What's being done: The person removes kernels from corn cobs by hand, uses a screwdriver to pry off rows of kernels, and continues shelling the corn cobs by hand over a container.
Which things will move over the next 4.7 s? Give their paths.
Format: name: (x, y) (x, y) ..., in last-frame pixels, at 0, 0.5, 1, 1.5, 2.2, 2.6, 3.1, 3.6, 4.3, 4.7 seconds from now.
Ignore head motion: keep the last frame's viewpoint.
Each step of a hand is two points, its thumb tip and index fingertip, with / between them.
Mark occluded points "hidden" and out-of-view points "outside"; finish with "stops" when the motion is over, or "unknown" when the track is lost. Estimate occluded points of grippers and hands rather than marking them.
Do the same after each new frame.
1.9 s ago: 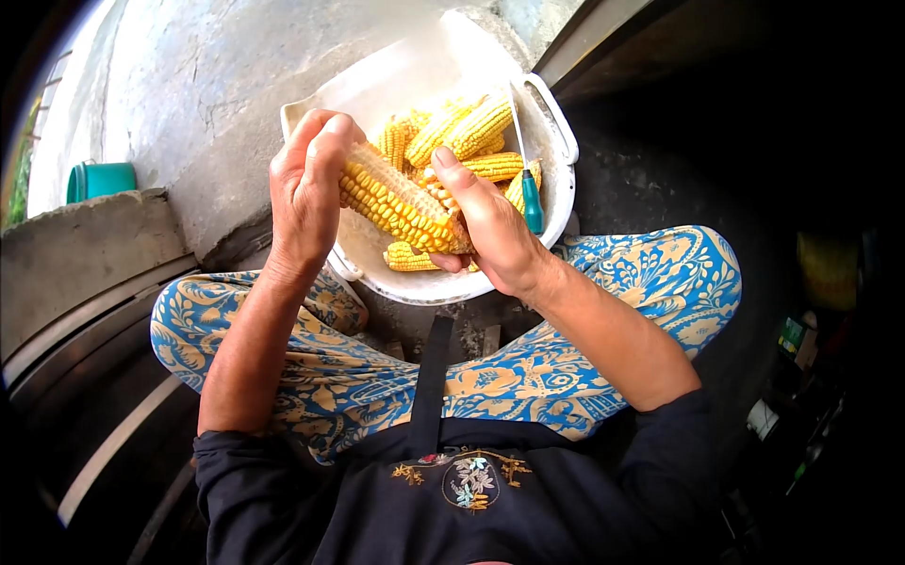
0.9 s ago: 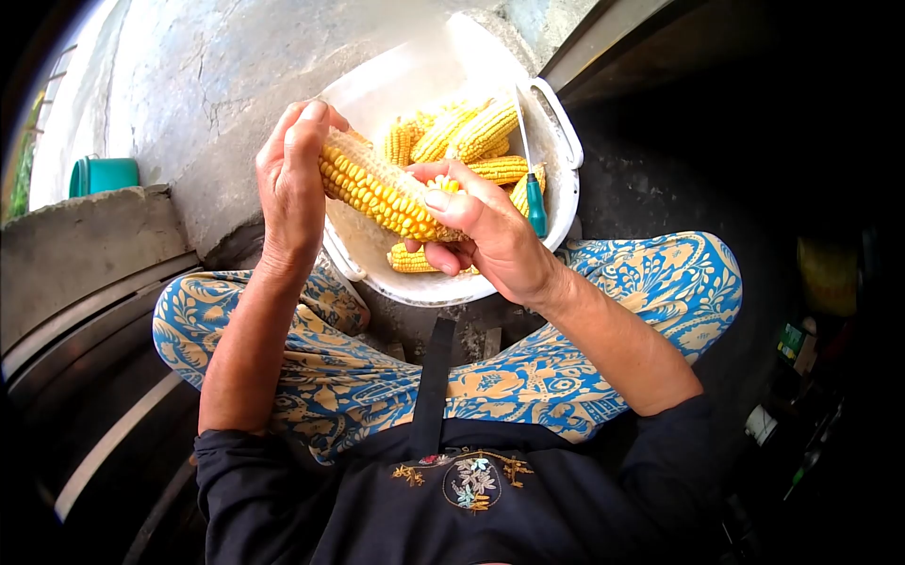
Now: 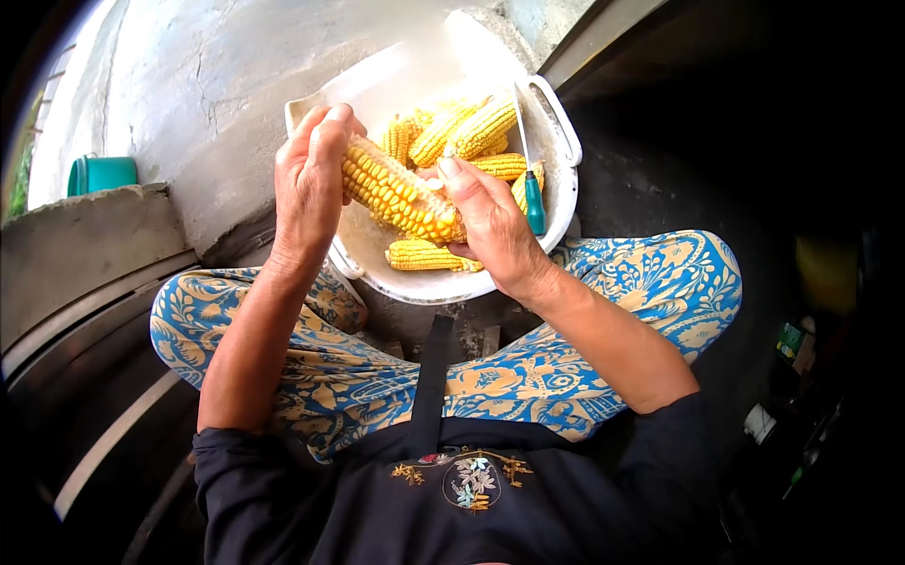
partly shelled yellow corn cob: (396, 192) (381, 182) (399, 197) (405, 205) (418, 202) (429, 205) (432, 208) (445, 216) stops
left hand: (336, 107)/(359, 134) (322, 102)/(346, 131) (363, 121)/(374, 145) (382, 137)/(396, 160) (444, 236)/(431, 152) (447, 240)/(431, 149) (447, 236)/(433, 161) (453, 249)/(434, 178) stops
right hand: (445, 164)/(414, 182) (433, 181)/(406, 180) (420, 183)/(422, 195) (406, 194)/(418, 199) (418, 184)/(421, 185) (446, 153)/(425, 173) (434, 168)/(423, 184) (459, 149)/(422, 188) (459, 160)/(437, 179) (447, 168)/(423, 188)

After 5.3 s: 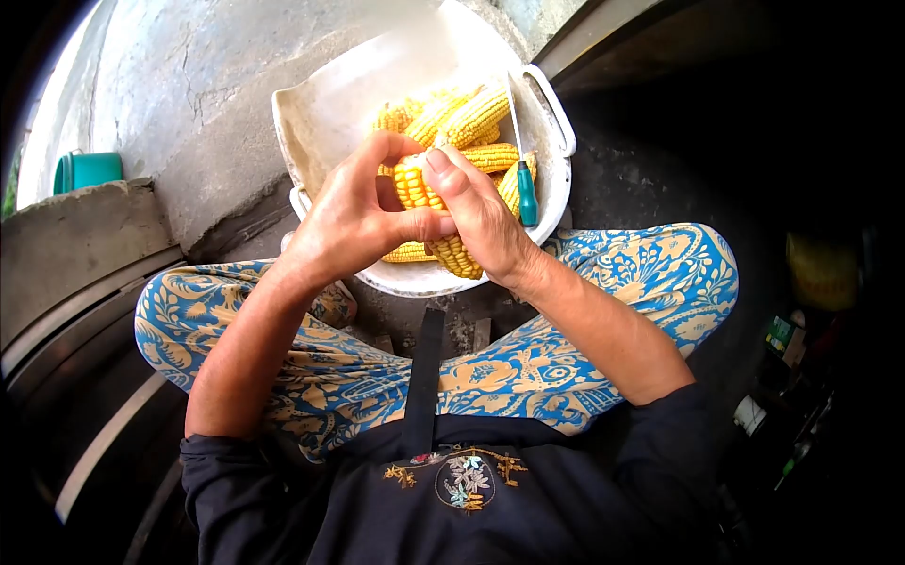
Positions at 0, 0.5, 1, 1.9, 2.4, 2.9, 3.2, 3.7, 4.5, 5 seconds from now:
partly shelled yellow corn cob: (428, 206) (437, 207) (434, 204) (437, 206) (418, 168) (404, 186) (406, 179) (392, 169) (402, 168) (413, 190)
left hand: (447, 224)/(419, 161) (460, 228)/(431, 168) (452, 220)/(425, 158) (449, 226)/(421, 166) (391, 142)/(384, 120) (399, 131)/(383, 136) (387, 128)/(373, 125) (358, 111)/(353, 115) (384, 121)/(362, 120) (396, 131)/(395, 146)
right hand: (435, 154)/(412, 183) (462, 147)/(422, 172) (446, 154)/(418, 173) (464, 133)/(417, 172) (457, 125)/(416, 159) (426, 170)/(415, 180) (449, 141)/(420, 169) (451, 146)/(414, 166) (459, 130)/(426, 162) (431, 149)/(418, 171)

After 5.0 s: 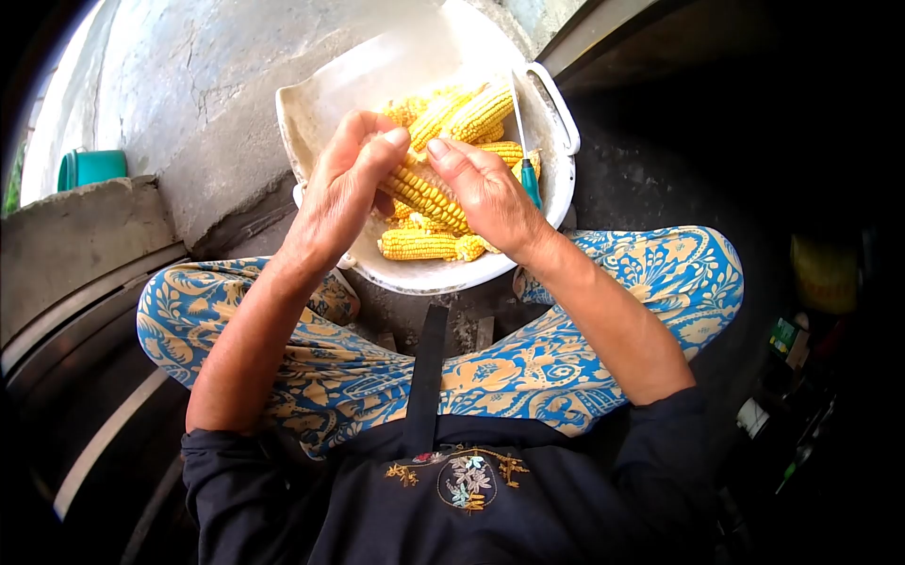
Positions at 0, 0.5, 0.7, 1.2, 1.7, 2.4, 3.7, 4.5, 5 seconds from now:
partly shelled yellow corn cob: (416, 188) (410, 196) (408, 193) (413, 192) (410, 192) (411, 175) (405, 168) (397, 163) (406, 169)
left hand: (398, 128)/(398, 144) (412, 145)/(401, 154) (401, 129)/(403, 151) (397, 135)/(417, 162) (402, 140)/(425, 156) (374, 127)/(399, 140) (362, 121)/(374, 137) (361, 106)/(372, 143) (381, 114)/(382, 139)
right hand: (434, 146)/(421, 169) (427, 163)/(435, 176) (428, 161)/(431, 176) (421, 164)/(433, 181) (402, 180)/(413, 162) (422, 145)/(429, 168) (455, 125)/(428, 173) (410, 169)/(434, 167) (456, 127)/(429, 161)

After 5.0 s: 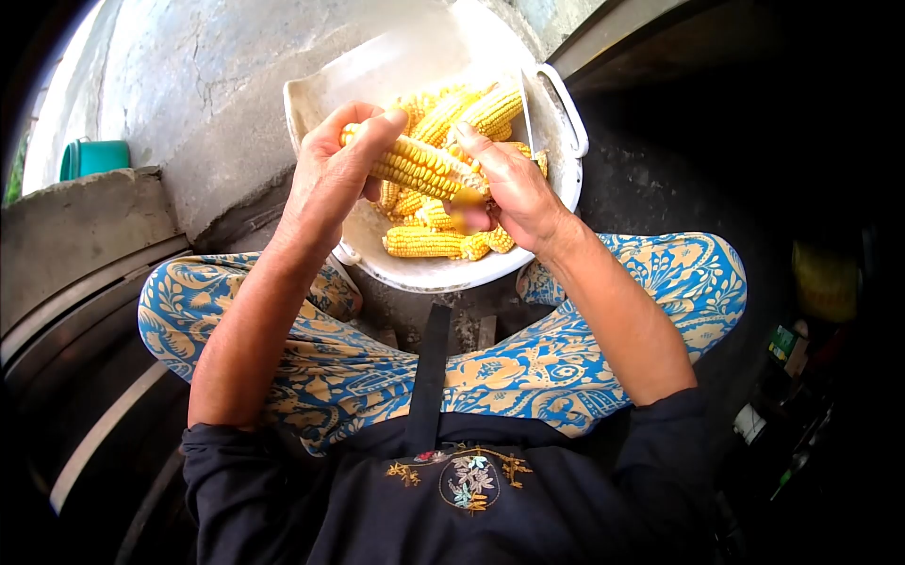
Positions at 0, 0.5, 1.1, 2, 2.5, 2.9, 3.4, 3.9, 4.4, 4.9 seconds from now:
partly shelled yellow corn cob: (417, 167) (416, 178) (428, 174) (432, 183) (431, 168) (441, 179) (442, 184) (441, 186) (453, 198) (430, 173)
left hand: (394, 110)/(394, 136) (405, 115)/(406, 148) (416, 144)/(411, 148) (407, 116)/(423, 146) (437, 189)/(416, 132) (453, 203)/(436, 145) (456, 209)/(442, 151) (456, 204)/(433, 153) (469, 215)/(450, 155) (444, 183)/(422, 127)
right hand: (468, 126)/(440, 159) (425, 161)/(433, 176) (455, 123)/(434, 163) (448, 141)/(433, 159) (444, 140)/(436, 144) (450, 134)/(433, 153) (449, 136)/(431, 158) (444, 137)/(424, 153) (480, 134)/(438, 143) (436, 144)/(425, 170)

